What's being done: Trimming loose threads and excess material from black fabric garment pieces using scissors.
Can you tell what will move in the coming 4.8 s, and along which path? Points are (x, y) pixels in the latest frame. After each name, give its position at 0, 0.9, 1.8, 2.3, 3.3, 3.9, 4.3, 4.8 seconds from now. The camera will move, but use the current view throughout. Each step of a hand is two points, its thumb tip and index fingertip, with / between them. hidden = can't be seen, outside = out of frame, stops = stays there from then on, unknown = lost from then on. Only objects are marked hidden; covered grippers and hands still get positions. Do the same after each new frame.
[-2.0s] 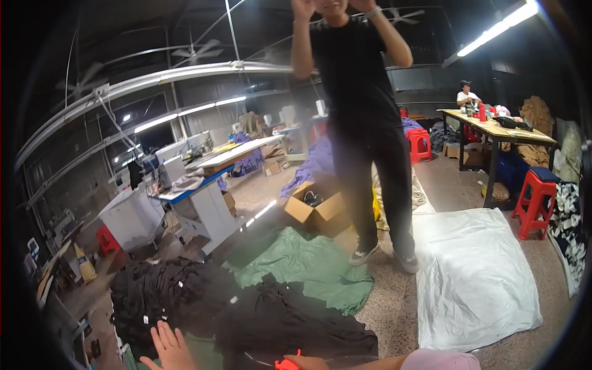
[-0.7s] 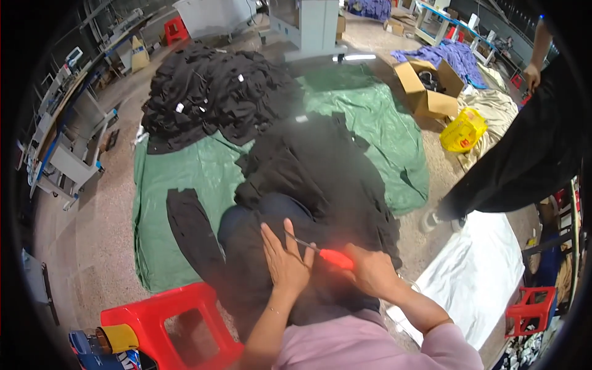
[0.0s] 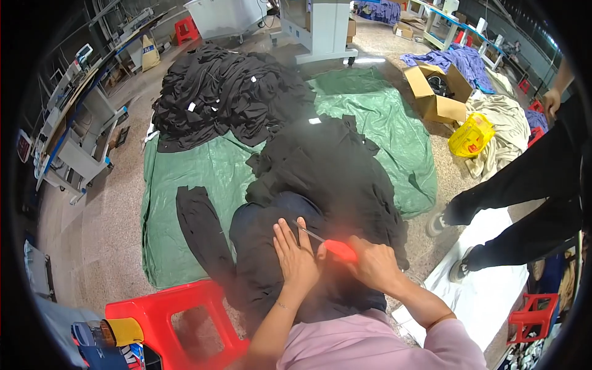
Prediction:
red tool with long metal tip: (337, 248) (352, 252) (406, 254) (393, 250) (376, 230) (374, 213) (382, 234) (464, 183)
black garment: (268, 268) (272, 260) (285, 256) (237, 260) (201, 232) stops
black garment: hidden hidden hidden hidden (317, 169) (317, 169) (339, 176) (358, 164)
left hand: (323, 245)/(298, 220) (332, 255)/(317, 232) (291, 275)/(286, 253) (157, 166)/(159, 182) (208, 307)/(206, 304) (256, 234)/(257, 228) (320, 186)/(324, 176) (229, 82)/(232, 71)
right hand: (340, 259)/(357, 249) (352, 264)/(366, 256) (397, 261)/(403, 258) (385, 257)/(391, 256) (374, 240)/(375, 220) (380, 223)/(382, 203) (379, 242)/(389, 230) (433, 189)/(440, 174)

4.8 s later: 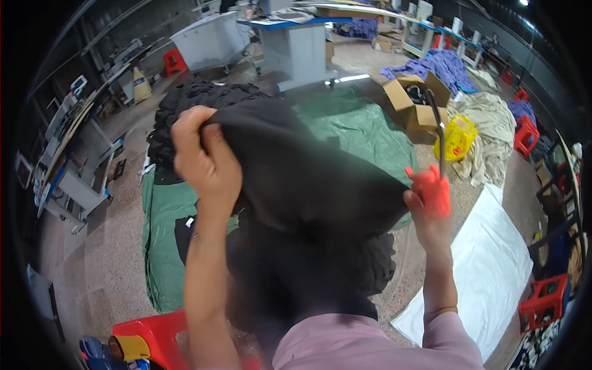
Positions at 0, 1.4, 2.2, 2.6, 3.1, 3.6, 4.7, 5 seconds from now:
red tool with long metal tip: (435, 188) (330, 291) (328, 321) (337, 309) (316, 292) (319, 287) (318, 261) (315, 263)
black garment: (310, 185) (271, 252) (229, 277) (259, 268) (269, 254) (272, 254) (260, 261) (261, 259)
left hand: (209, 127)/(210, 118) (306, 253)/(296, 251) (212, 254)/(208, 257) (254, 281)/(252, 277) (275, 272)/(247, 256) (277, 272)/(246, 258) (280, 259)/(271, 264) (280, 252)/(278, 264)
right hand: (404, 198)/(411, 183) (329, 300)/(327, 284) (326, 328)/(314, 316) (335, 322)/(326, 300) (316, 303)/(329, 291) (317, 298)/(330, 288) (322, 279)/(315, 260) (319, 278)/(313, 263)

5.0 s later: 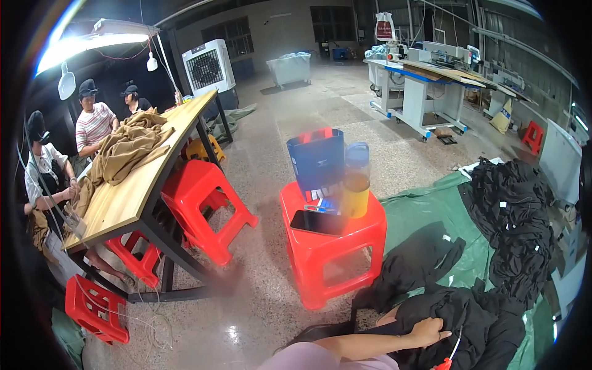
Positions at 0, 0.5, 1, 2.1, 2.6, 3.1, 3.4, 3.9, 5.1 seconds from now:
red tool with long metal tip: (445, 364) (442, 365) outside outside outside (430, 368) (431, 363) (440, 365) (448, 357)
black garment: (449, 319) (447, 319) (444, 325) (445, 328) (449, 331) (447, 318) (447, 322) (442, 317) (449, 319)
left hand: (449, 333)/(436, 332) (443, 340)/(436, 336) (432, 353)/(430, 350) (413, 335)/(412, 338) (421, 335)/(419, 335) (427, 332)/(427, 331) (424, 328)/(424, 322) (313, 320)/(347, 325) (442, 344)/(447, 336)
right hand: (432, 369)/(443, 362) (426, 369)/(439, 362) outside outside outside outside outside outside/(434, 369) (427, 369)/(434, 369)

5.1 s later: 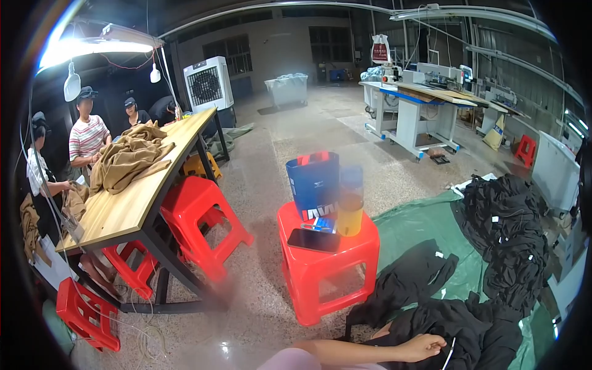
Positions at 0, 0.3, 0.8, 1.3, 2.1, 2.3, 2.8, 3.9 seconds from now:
red tool with long metal tip: (446, 364) outside outside outside outside outside outside outside
left hand: (439, 352)/(443, 344) (423, 356)/(429, 348) (423, 327)/(415, 312) (413, 328)/(410, 319) (410, 342)/(413, 339) (408, 338)/(412, 338) (403, 328)/(408, 320) (401, 329)/(401, 325)

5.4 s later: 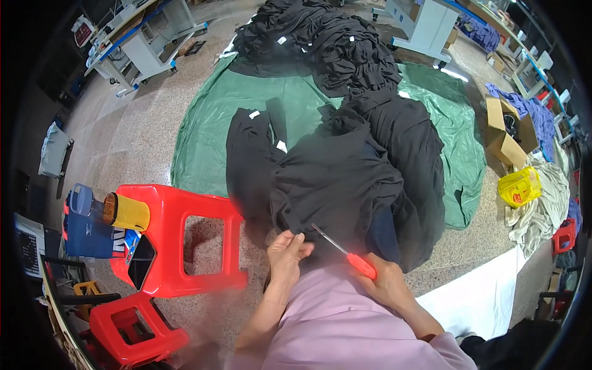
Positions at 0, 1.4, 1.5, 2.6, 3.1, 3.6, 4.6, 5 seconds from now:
red tool with long metal tip: (359, 264) (361, 264) (363, 263) (412, 237) (421, 221) (433, 208) (436, 210) (394, 225)
black garment: (335, 183) (334, 183) (334, 183) (330, 189) (331, 178) (238, 79) (249, 152) (249, 152)
left hand: (303, 237)/(302, 234) (289, 232)/(290, 233) (288, 232)/(289, 233) (343, 240)/(338, 216) (313, 221)/(320, 184) unknown

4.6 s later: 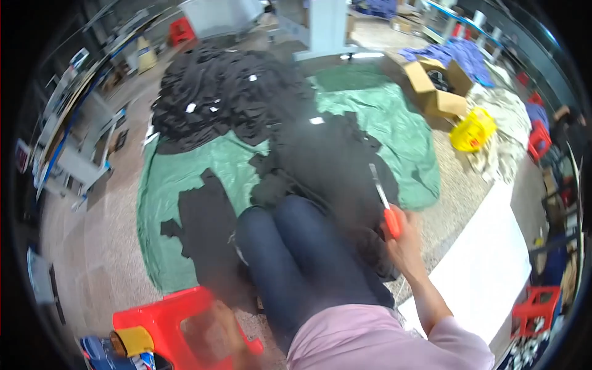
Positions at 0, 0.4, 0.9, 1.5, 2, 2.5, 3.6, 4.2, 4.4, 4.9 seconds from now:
red tool with long metal tip: (391, 219) (360, 245) (333, 230) (380, 169) (395, 191) (426, 170) (376, 98) (366, 240) (365, 280) (341, 175)
black garment: (328, 166) (328, 166) (328, 166) (327, 183) (321, 188) (265, 193) (249, 192) (292, 245) (299, 247) (289, 234)
left hand: (219, 302)/(219, 301) (233, 268)/(223, 259) (298, 268)/(300, 263) (296, 191)/(300, 198) (282, 195)/(261, 185) (266, 202)/(230, 187) (147, 196)/(121, 181) (259, 287)/(250, 281) (255, 286)/(255, 283) (227, 217)/(222, 204)
right hand: (386, 225)/(391, 204) (363, 261)/(369, 235) (348, 236)/(343, 214) (367, 198)/(367, 166) (385, 214)/(383, 194) (414, 207)/(410, 163) (378, 147)/(372, 131) (349, 259)/(362, 218) (352, 280)/(351, 251) (325, 206)/(324, 176)

